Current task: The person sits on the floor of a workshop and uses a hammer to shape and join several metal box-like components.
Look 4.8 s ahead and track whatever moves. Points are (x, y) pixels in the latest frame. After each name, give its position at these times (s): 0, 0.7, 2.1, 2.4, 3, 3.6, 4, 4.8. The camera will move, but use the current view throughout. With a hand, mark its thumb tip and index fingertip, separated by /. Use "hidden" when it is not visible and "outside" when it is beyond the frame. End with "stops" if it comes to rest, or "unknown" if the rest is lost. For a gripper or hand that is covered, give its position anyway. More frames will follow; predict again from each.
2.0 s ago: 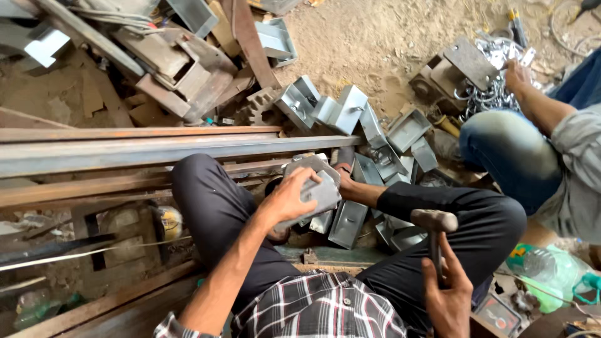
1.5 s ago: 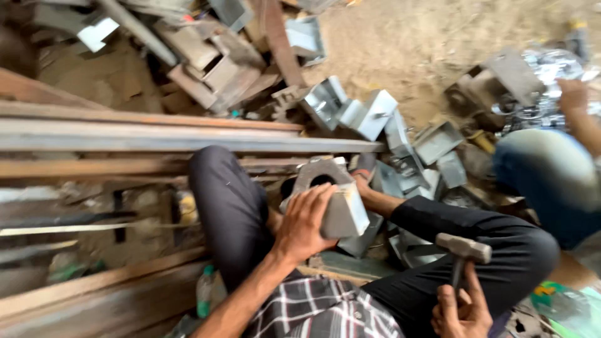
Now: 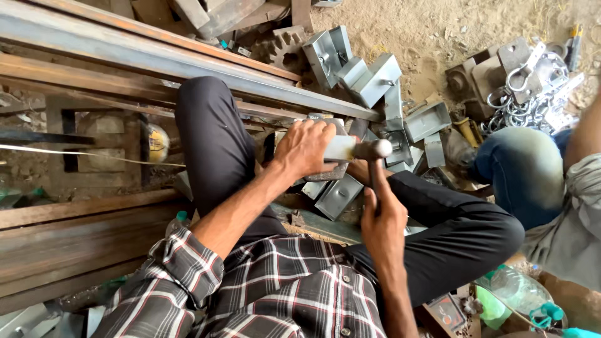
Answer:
small steel hammer: (374, 156) (391, 131) (423, 237) (415, 228) (385, 182) (384, 168) (409, 170) (478, 188)
welded sheet-metal box: (331, 148) (328, 149) (320, 173) (331, 137) (319, 135) (326, 142) stops
left hand: (336, 167)/(326, 135) (334, 167)/(325, 137) (325, 193)/(329, 135) (342, 166)/(314, 114) (344, 149)/(297, 117) (347, 155)/(304, 120) (348, 155)/(306, 118) (347, 159)/(306, 123)
right hand: (371, 189)/(383, 158) (382, 173)/(400, 139) (407, 257)/(423, 251) (405, 252)/(416, 243) (381, 214)/(398, 193) (376, 203)/(395, 188) (393, 201)/(414, 186) (429, 210)/(458, 213)

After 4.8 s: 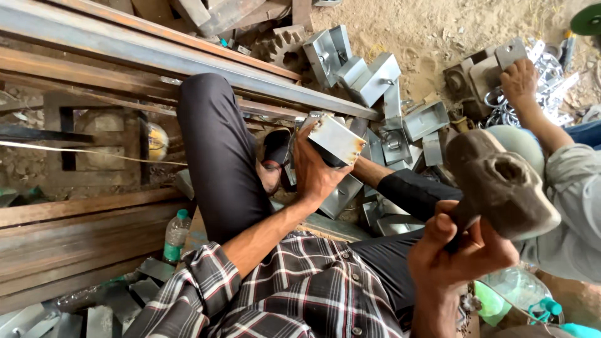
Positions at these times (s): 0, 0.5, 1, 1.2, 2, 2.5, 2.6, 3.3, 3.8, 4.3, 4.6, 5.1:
small steel hammer: (490, 192) (428, 170) (389, 160) (436, 169) (382, 173) (371, 171) (354, 165) (491, 178) (424, 207) (442, 234) (431, 229) (434, 228)
welded sheet-metal box: (335, 143) (336, 142) (334, 144) (338, 143) (340, 141) (339, 140) (341, 138) (341, 142) (344, 146) (355, 163) (357, 164) (347, 147)
left hand: (352, 161)/(314, 124) (354, 162)/(314, 123) (354, 160)/(314, 123) (354, 163)/(316, 124) (358, 162)/(318, 122) (360, 163)/(317, 122) (359, 162)/(318, 122) (357, 162)/(317, 123) (361, 163)/(321, 127) (373, 169)/(336, 145) (380, 172)/(340, 138) (359, 171)/(323, 120)
right hand: (439, 214)/(469, 218) (412, 205)/(436, 188) (384, 194)/(401, 172) (410, 206)/(438, 193) (379, 217)/(393, 188) (369, 213)/(384, 183) (358, 204)/(368, 173) (444, 211)/(478, 199) (403, 235)/(426, 216) (424, 258)/(448, 244) (419, 255)/(441, 236) (421, 256)/(443, 237)

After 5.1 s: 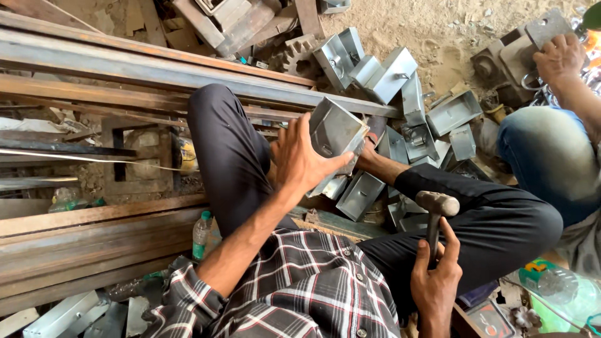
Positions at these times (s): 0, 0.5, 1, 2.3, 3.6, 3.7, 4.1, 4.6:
small steel hammer: (436, 213) (431, 214) (428, 212) (423, 207) (425, 216) (426, 215) (428, 218) (428, 220)
welded sheet-metal box: (334, 137) (326, 144) (321, 142) (318, 158) (330, 165) (327, 161) (321, 161) (318, 155)
left hand: (349, 159)/(309, 114) (338, 175)/(324, 114) (331, 173)/(322, 112) (330, 186)/(311, 133) (321, 153)/(330, 157) (317, 149)/(328, 156) (322, 155)/(319, 146) (325, 162)/(309, 140)
right hand: (423, 242)/(447, 221) (419, 241)/(442, 220) (416, 239)/(437, 218) (413, 238)/(432, 215) (416, 246)/(436, 218) (417, 246)/(438, 219) stops

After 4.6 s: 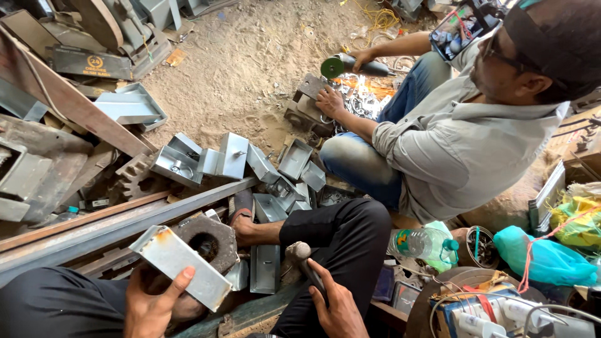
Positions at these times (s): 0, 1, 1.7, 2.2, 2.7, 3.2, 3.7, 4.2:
small steel hammer: (303, 259) (301, 256) (291, 256) (233, 259) (167, 256) (143, 260) (214, 231) (186, 233)
welded sheet-metal box: (181, 268) (167, 265) (171, 256) (179, 245) (177, 241) (173, 248) (176, 242) (185, 235)
left hand: (190, 272)/(166, 258) (189, 274)/(130, 253) (200, 263)/(135, 250) (206, 256)/(143, 242) (208, 253)/(147, 237) (206, 255)/(144, 239) (202, 254)/(141, 242) (206, 250)/(149, 237)
right hand: (311, 288)/(312, 257) (310, 284)/(310, 254) (301, 283)/(301, 253) (253, 288)/(243, 256) (192, 287)/(179, 256) (177, 285)/(154, 258) (220, 273)/(225, 234) (211, 262)/(193, 228)

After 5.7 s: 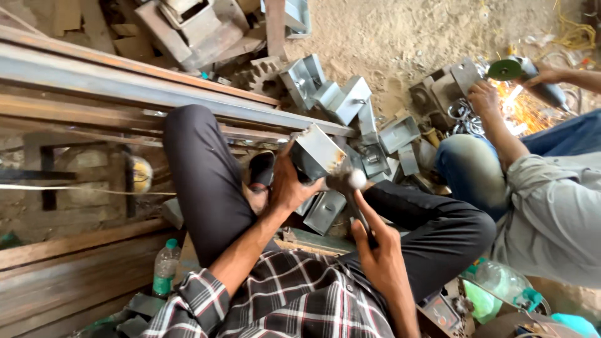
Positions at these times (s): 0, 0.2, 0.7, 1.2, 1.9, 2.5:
small steel hammer: (349, 186) (382, 220) (425, 231) (428, 132) (418, 123) (411, 149)
welded sheet-metal box: (316, 154) (314, 156) (283, 141) (250, 168) (244, 165) (259, 171)
left hand: (323, 177)/(292, 140) (319, 178)/(292, 143) (301, 175)/(268, 147) (245, 218)/(224, 161) (232, 217)/(221, 157) (242, 221)/(233, 161)
right hand: (352, 220)/(359, 188) (383, 251)/(393, 223) (412, 257)/(436, 235) (427, 157)/(423, 162) (403, 133)/(404, 141) (389, 164)/(389, 166)

